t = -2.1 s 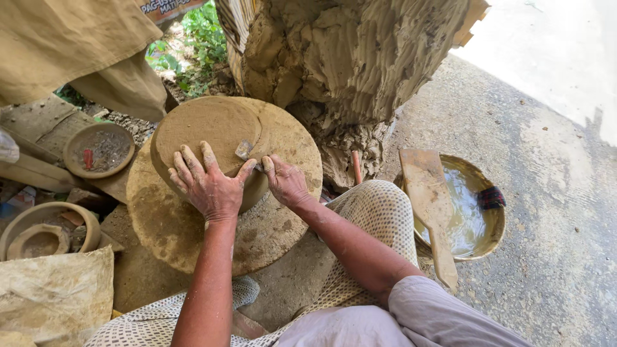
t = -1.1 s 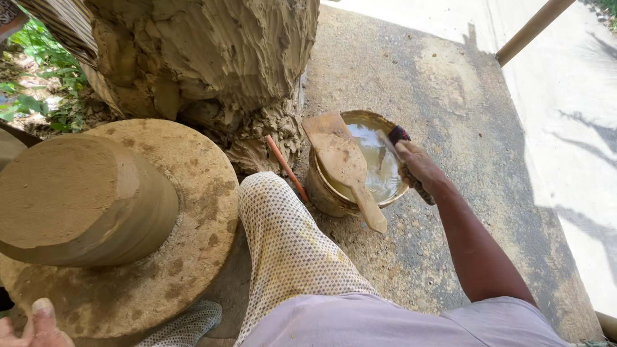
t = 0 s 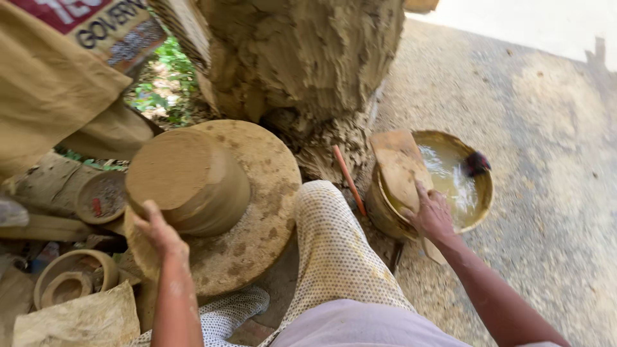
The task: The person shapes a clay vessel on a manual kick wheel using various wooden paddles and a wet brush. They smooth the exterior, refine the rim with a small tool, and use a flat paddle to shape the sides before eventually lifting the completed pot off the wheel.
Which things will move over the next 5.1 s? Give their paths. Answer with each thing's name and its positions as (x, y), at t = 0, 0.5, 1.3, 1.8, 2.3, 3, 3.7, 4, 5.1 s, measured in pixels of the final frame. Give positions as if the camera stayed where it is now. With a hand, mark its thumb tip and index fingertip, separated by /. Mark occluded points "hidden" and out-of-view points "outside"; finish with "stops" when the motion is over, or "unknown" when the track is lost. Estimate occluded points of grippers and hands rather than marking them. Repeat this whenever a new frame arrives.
upside-down clay pot: (187, 181) (168, 191) (177, 189) (179, 195) (172, 197) (176, 200) (174, 197) stops
round pottery wheel: (212, 210) (212, 210) (212, 210) (212, 210) (207, 225) (212, 227) stops
flat wooden paddle: (408, 188) (402, 148) (266, 152) (278, 157) (242, 195) (238, 190) (240, 180) (241, 188) (238, 174)
left hand: (149, 204)/(131, 210) (148, 203)/(110, 206) (139, 205)/(105, 215) (149, 206)/(114, 204) (148, 211)/(112, 218) (146, 215)/(115, 221) (156, 211)/(116, 220) (157, 208)/(113, 216) (162, 210)/(118, 215)
right hand: (403, 214)/(419, 181) (421, 179)/(428, 143) (263, 190)/(270, 175) (265, 200)/(271, 178) (261, 217)/(260, 177) (262, 214)/(257, 177) (263, 204)/(259, 173) (258, 211)/(261, 174) (260, 203)/(261, 163)

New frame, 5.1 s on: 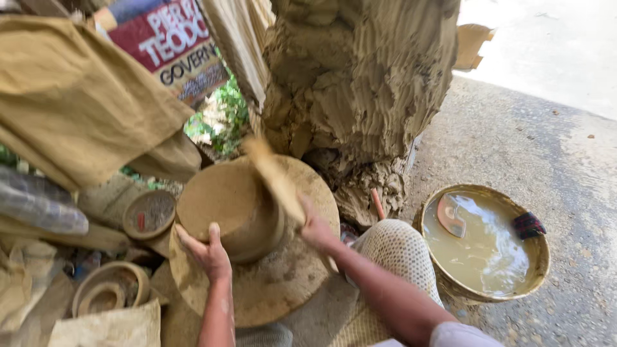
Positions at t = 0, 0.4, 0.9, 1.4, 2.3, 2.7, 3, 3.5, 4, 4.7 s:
flat wooden paddle: (286, 198) (300, 177) (281, 204) (290, 193) (284, 204) (287, 204) (284, 206) (295, 183) (312, 195) (306, 196)
left hand: (214, 223)/(176, 222) (210, 221)/(173, 226) (211, 220)/(175, 217) (214, 217)/(172, 221) (215, 213)/(181, 208) (214, 214)/(177, 218) (211, 211)/(179, 207) (212, 213)/(178, 215) (215, 209)/(178, 219) (214, 212)/(178, 223)
right hand: (302, 228)/(307, 190) (300, 225)/(306, 190) (300, 231)/(301, 197) (299, 221)/(303, 198) (303, 230)/(302, 198) (304, 237)/(298, 198) (303, 234)/(309, 196) (302, 219)/(305, 199) (304, 234)/(306, 193) (300, 238)/(304, 204)

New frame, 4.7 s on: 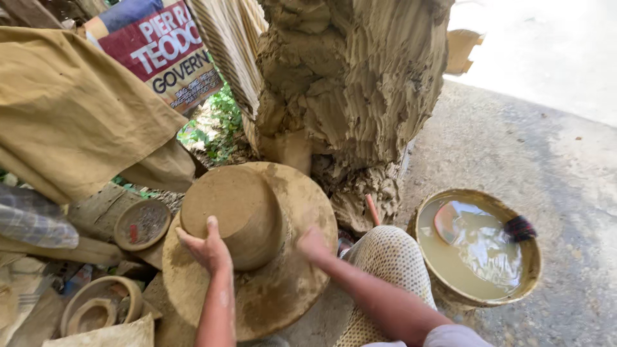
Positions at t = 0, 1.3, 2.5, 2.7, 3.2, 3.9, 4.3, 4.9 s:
flat wooden paddle: (304, 200) (319, 180) (285, 209) (319, 173) (283, 215) (287, 221) (289, 213) (282, 214)
left hand: (211, 218)/(174, 230) (210, 220)/(176, 230) (205, 223)/(176, 220) (202, 222)/(178, 214) (203, 225)/(174, 226) (197, 224)/(176, 214) (197, 231)/(173, 230) (191, 220)/(177, 208)
right hand: (298, 243)/(302, 209) (305, 221)/(323, 194) (304, 237)/(310, 201) (304, 219)/(320, 191) (301, 246)/(296, 206) (301, 251)/(297, 213) (300, 245)/(299, 209) (298, 246)/(298, 210)

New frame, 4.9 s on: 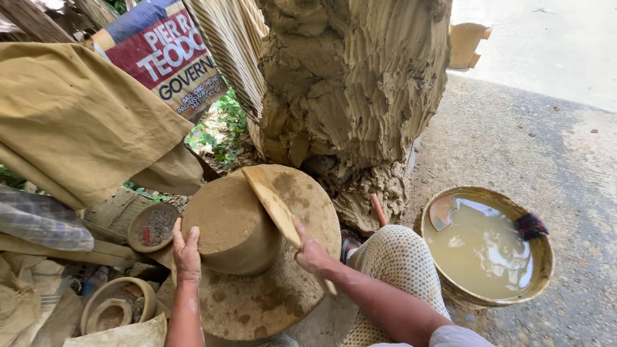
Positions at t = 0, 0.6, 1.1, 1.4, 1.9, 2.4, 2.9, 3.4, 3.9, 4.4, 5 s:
upside-down clay pot: (233, 225) (227, 228) (236, 230) (232, 227) (241, 233) (242, 233) (235, 239) (234, 246) (238, 241) (236, 243) (242, 238)
round pottery wheel: (255, 253) (252, 256) (258, 261) (256, 259) (257, 269) (255, 272) (250, 276) (247, 286) (249, 277) (244, 281) (248, 276)
flat wooden paddle: (283, 221) (301, 206) (291, 221) (290, 223) (262, 172) (236, 181) (246, 224) (247, 208) (252, 226) (252, 192) (239, 217)
left hand: (196, 228)/(182, 216) (194, 238)/(172, 233) (195, 228)/(176, 223) (198, 232)/(177, 230) (204, 235)/(188, 228) (205, 232)/(186, 228) (206, 241)/(181, 246) (193, 235)/(177, 224) (197, 244)/(180, 238) (196, 233)/(168, 227) (196, 235)/(184, 227)
right hand: (300, 252)/(300, 216) (303, 247)/(304, 221) (305, 251)/(304, 210) (305, 252)/(297, 214) (270, 210)/(276, 170) (250, 226)/(253, 192) (253, 245)/(254, 209) (258, 249)/(259, 212) (264, 250)/(264, 214) (264, 233)/(264, 203) (250, 242)/(256, 209)

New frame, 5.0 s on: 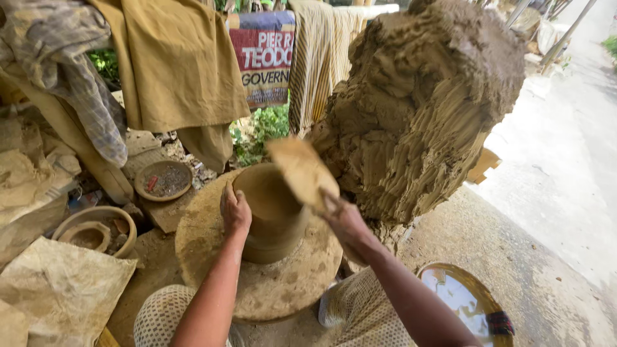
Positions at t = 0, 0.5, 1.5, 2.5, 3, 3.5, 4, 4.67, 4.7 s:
flat wooden paddle: (311, 185) (329, 173) (331, 163) (318, 163) (301, 188) (277, 174) (267, 198) (296, 190) (295, 190)
left hand: (238, 189)/(227, 179) (251, 200)/(231, 191) (248, 198)/(228, 190) (277, 233)/(239, 212) (262, 236)/(237, 206) (271, 248)/(247, 215) (258, 242)/(236, 213) (271, 255)/(246, 223) (272, 256)/(246, 224)
right hand: (316, 206)/(322, 187) (315, 203)/(327, 181) (324, 200)/(327, 183) (315, 187)/(321, 171) (300, 202)/(307, 183) (285, 207)/(290, 181) (277, 218)/(277, 193) (297, 203)/(304, 181) (299, 203)/(306, 180)

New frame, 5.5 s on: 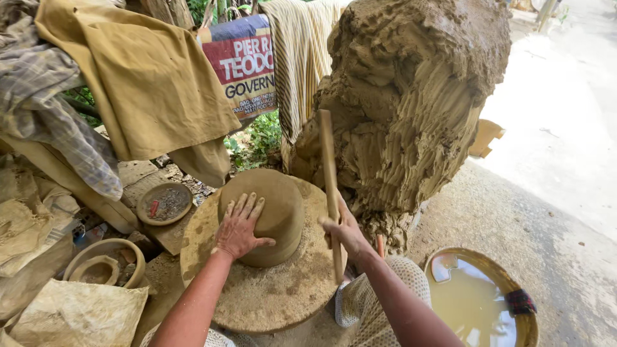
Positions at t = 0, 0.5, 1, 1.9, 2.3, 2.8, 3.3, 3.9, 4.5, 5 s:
upside-down clay pot: (261, 217) (265, 211) (262, 214) (264, 213) (266, 211) (265, 213) (269, 212) (273, 206) (270, 214) (270, 217)
round pottery wheel: (263, 254) (272, 246) (269, 248) (272, 244) (275, 243) (273, 244) (276, 244) (279, 238) (273, 246) (270, 250)
flat wooden paddle: (331, 188) (327, 218) (310, 228) (308, 234) (318, 232) (310, 229) (313, 234) (318, 227) (316, 233) (324, 231)
left hand: (277, 242)/(263, 197) (286, 230)/(264, 195) (292, 228)/(268, 197) (275, 240)/(276, 203) (273, 242)/(275, 206) (279, 241)/(278, 206) (289, 237)/(285, 204) (293, 229)/(284, 195) (287, 234)/(273, 198) (284, 237)/(270, 198)
right hand: (320, 217)/(331, 197) (318, 253)/(329, 224) (314, 259)/(324, 223) (310, 263)/(323, 231) (308, 266)/(321, 236) (309, 263)/(320, 234) (312, 263)/(324, 229) (316, 257)/(329, 223) (316, 263)/(326, 228) (316, 267)/(331, 235)

